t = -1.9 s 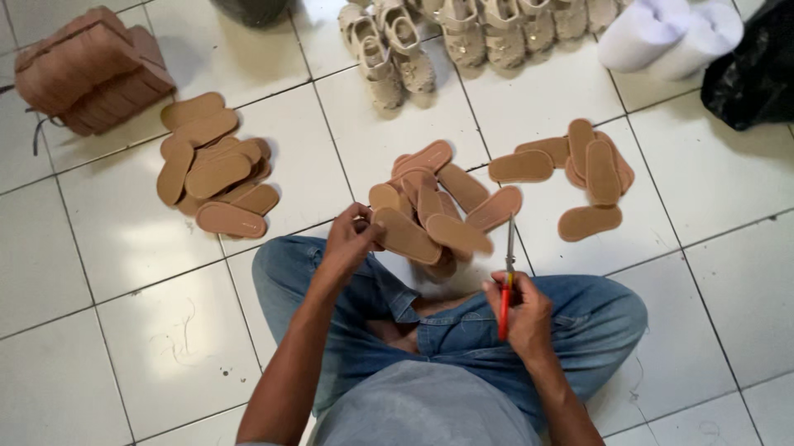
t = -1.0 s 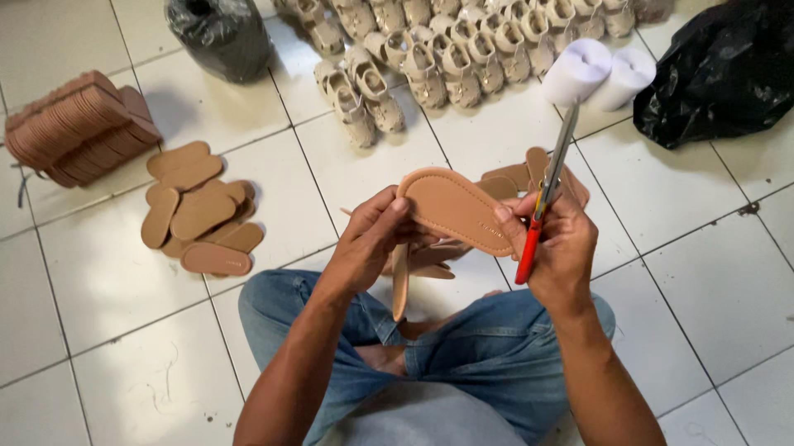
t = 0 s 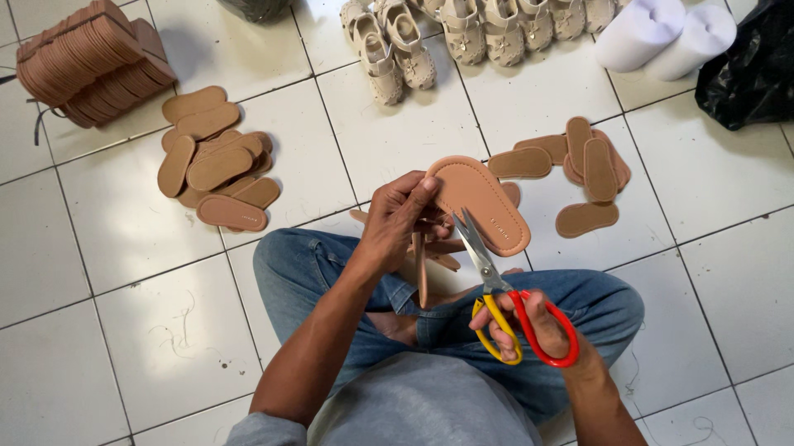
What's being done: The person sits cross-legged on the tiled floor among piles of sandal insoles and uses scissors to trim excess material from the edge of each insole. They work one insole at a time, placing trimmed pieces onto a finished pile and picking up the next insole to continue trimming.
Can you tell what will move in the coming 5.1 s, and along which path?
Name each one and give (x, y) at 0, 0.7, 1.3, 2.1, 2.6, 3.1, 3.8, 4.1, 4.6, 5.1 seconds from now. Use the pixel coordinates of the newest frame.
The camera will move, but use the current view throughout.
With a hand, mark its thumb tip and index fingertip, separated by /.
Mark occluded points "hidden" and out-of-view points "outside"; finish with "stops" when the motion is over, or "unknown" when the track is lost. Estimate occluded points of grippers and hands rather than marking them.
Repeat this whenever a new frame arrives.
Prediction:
red and yellow handled scissors: (496, 286) (500, 286) (484, 281) (562, 232) (539, 289) (524, 270) (490, 222) (509, 208) (520, 226) (521, 227)
tan stitched insole: (479, 204) (478, 204) (481, 215) (489, 224) (476, 220) (481, 223) (463, 169) (468, 171) (228, 137) (175, 161)
bunch of thread-linked insoles: (428, 251) (426, 255) (425, 260) (412, 222) (413, 264) (406, 255) (392, 208) (388, 211) (411, 227) (411, 227)
left hand: (430, 179)/(447, 191) (424, 179)/(442, 191) (430, 187)/(445, 202) (464, 234)/(470, 239) (460, 211)/(464, 225) (459, 213)/(464, 224) (435, 183)/(444, 180) (434, 188)/(443, 186) (209, 153)/(215, 149) (192, 170)/(193, 163)
right hand: (543, 294)/(480, 325) (537, 299)/(490, 327) (528, 293)/(469, 325) (538, 240)/(538, 261) (566, 320)/(515, 310) (551, 283)/(512, 309) (447, 232)/(464, 228) (471, 224)/(479, 216) (495, 239)/(503, 236) (495, 242)/(505, 240)

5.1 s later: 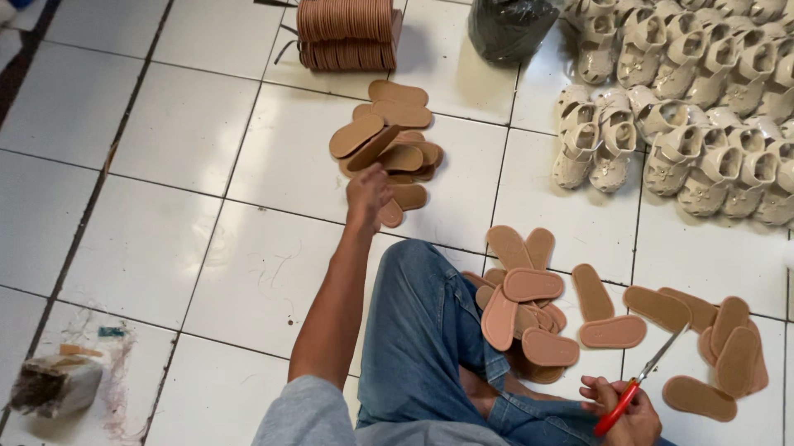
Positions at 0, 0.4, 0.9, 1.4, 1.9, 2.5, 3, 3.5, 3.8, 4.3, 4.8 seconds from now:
red and yellow handled scissors: (638, 382) (603, 377) (597, 402) outside outside outside outside outside outside outside (695, 409)
tan stitched insole: (373, 146) (384, 169) stops
tan stitched insole: (533, 285) (533, 285) (535, 296) (668, 332) (705, 327) (681, 354) (675, 362) (669, 360) (670, 372) (659, 369) (634, 378)
bunch of thread-linked insoles: (526, 310) (526, 310) (517, 322) (598, 347) (603, 344) (572, 334) (562, 327) (552, 331) (548, 330) (536, 309) (541, 303)
left hand: (385, 163)/(384, 155) (487, 296)/(463, 279) (526, 293)/(523, 275) (672, 288)/(656, 290) (669, 285)/(668, 310) (662, 303)/(652, 328) (652, 308)/(651, 333) (633, 316)/(638, 334) (637, 324)/(639, 344) (626, 319)/(629, 337) (638, 374)/(640, 381)
right hand: (601, 378)/(611, 382) (577, 377)/(578, 381) (571, 398)/(573, 403) (715, 373)/(746, 379) (780, 435)/outside outside outside outside outside outside (678, 428)/(657, 423)

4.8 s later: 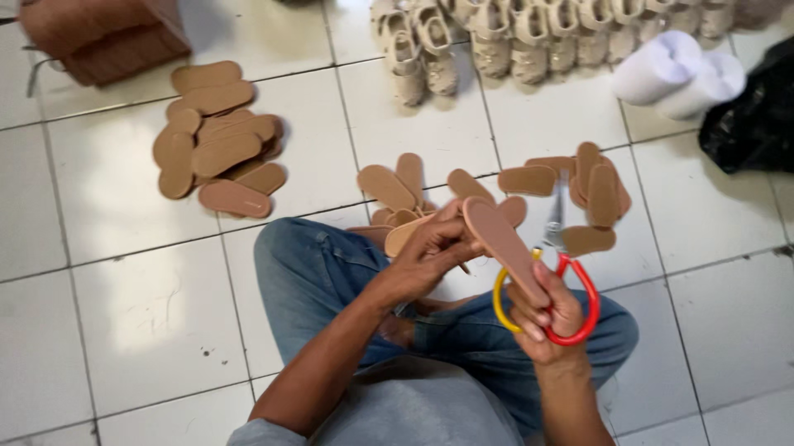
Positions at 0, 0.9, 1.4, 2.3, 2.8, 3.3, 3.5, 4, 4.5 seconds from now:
red and yellow handled scissors: (552, 248) (538, 299) (604, 248) (513, 237) (476, 252) (465, 249) (466, 250) (463, 247) (509, 240)
tan stitched insole: (502, 245) (504, 245) (536, 217) (199, 145) (200, 178) stops
bunch of thread-linked insoles: (416, 217) (413, 227) (417, 231) (417, 231) (417, 231) (417, 231) (417, 231) (420, 238) (401, 221)
left hand: (481, 243)/(490, 248) (479, 238)/(477, 255) (468, 224)/(470, 201) (173, 154)/(173, 155) (299, 219)/(291, 212) (314, 238)/(308, 226) (418, 301)/(426, 287) (448, 312)/(444, 259) (420, 212)/(441, 215)
right hand: (546, 269)/(529, 273) (573, 316)/(529, 334) (567, 257)/(563, 269) (493, 252)/(491, 260) (466, 270)/(487, 262) (452, 271)/(482, 255) (451, 276)/(480, 257) (447, 270)/(465, 249) (468, 263)/(484, 257)

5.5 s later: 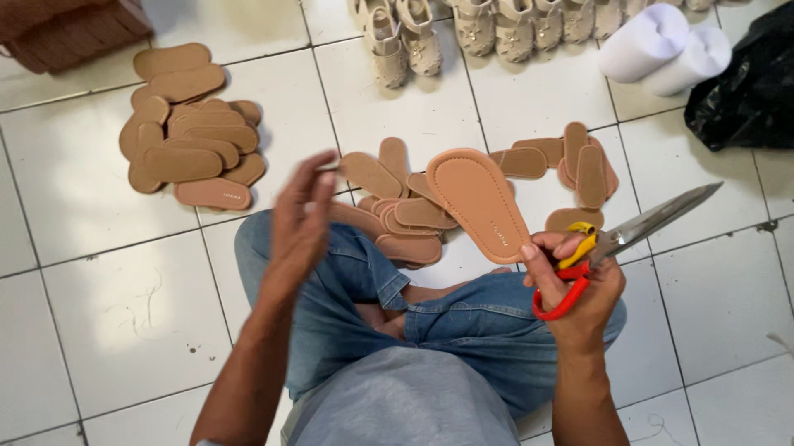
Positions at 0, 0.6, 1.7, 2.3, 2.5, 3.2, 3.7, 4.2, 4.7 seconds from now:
red and yellow handled scissors: (593, 253) (482, 314) (480, 302) (482, 308) (482, 307) (483, 303) (474, 301) (539, 238) (540, 246)
tan stitched insole: (478, 204) (455, 199) (461, 213) (456, 212) (457, 217) (455, 221) (456, 231) (454, 226) (466, 238)
left hand: (331, 177)/(335, 156) (392, 183)/(413, 194) (393, 193)/(420, 198) (392, 192)/(417, 195) (394, 194)/(419, 197) (393, 197)/(417, 204) (394, 204)/(414, 218) (398, 206)/(421, 214) (439, 251)/(441, 250)
right hand: (529, 248)/(562, 249) (533, 337)/(463, 342) (536, 324)/(466, 343) (527, 329)/(468, 346) (531, 328)/(471, 349) (530, 325)/(476, 344) (527, 313)/(471, 349) (515, 277)/(509, 278) (504, 271)/(504, 280)

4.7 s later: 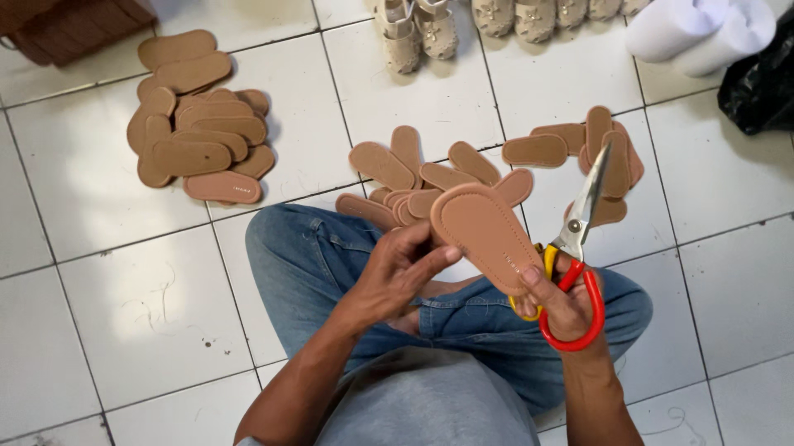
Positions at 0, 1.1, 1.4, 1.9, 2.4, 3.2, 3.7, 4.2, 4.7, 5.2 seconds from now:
red and yellow handled scissors: (568, 245) (524, 247) (559, 293) (560, 307) (572, 245) (540, 243) (527, 257) (499, 233) (572, 241) (564, 236)
tan stitched insole: (488, 237) (490, 255) (484, 259) (474, 246) (508, 214) (185, 120) (197, 121) stops
tan stitched insole: hidden hidden hidden hidden hidden (359, 209) (377, 208) (464, 198) (515, 212) (494, 209)
bunch of thread-linked insoles: (412, 192) (412, 192) (412, 192) (412, 192) (412, 192) (412, 192) (412, 192) (445, 173) (445, 225) (444, 233)
left hand: (459, 252)/(461, 250) (456, 265)/(460, 262) (445, 241)/(451, 247) (429, 230)/(436, 235) (419, 187)/(415, 153) (222, 144)/(196, 140) (365, 205)/(373, 191) (433, 203)/(432, 204) (452, 171)/(479, 185) (441, 176)/(454, 192)
right hand: (528, 272)/(528, 281) (521, 281)/(516, 293) (593, 324)/(527, 322) (600, 331)/(539, 331) (532, 254)/(528, 258) (520, 254)/(523, 260) (503, 269)/(509, 274) (479, 244)/(480, 234) (537, 239)/(541, 223) (544, 266)/(556, 248)

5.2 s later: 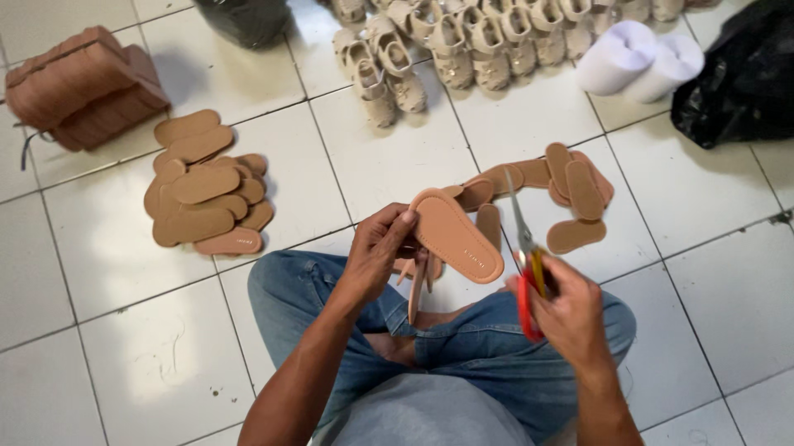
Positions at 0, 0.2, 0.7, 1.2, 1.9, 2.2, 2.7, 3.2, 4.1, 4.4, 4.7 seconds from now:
red and yellow handled scissors: (527, 254) (494, 318) (476, 312) (475, 305) (476, 317) (476, 318) (487, 314) (471, 310) (520, 298) (535, 260) (513, 262)
tan stitched insole: (457, 234) (454, 231) (456, 236) (458, 232) (451, 233) (453, 240) (453, 240) (458, 249) (451, 247) (471, 245) (473, 267)
bunch of thread-linked insoles: (424, 263) (416, 265) (415, 265) (413, 262) (412, 265) (411, 268) (409, 269) (410, 274) (410, 271) (421, 263) (437, 265)
left hand: (410, 210)/(425, 224) (407, 209)/(424, 224) (411, 209)/(426, 222) (410, 204)/(425, 217) (404, 208)/(420, 221) (408, 213)/(426, 223) (405, 214)/(423, 223) (411, 222)/(426, 235) (405, 222)/(422, 233) (436, 252)/(443, 255) (445, 275)/(458, 269)
right hand: (513, 283)/(524, 266) (531, 338)/(476, 350) (513, 322)/(464, 356) (514, 315)/(461, 348) (507, 329)/(465, 356) (513, 329)/(469, 362) (514, 334)/(475, 351) (510, 317)/(458, 355) (526, 319)/(497, 319) (504, 275)/(501, 291) (512, 291)/(505, 311)

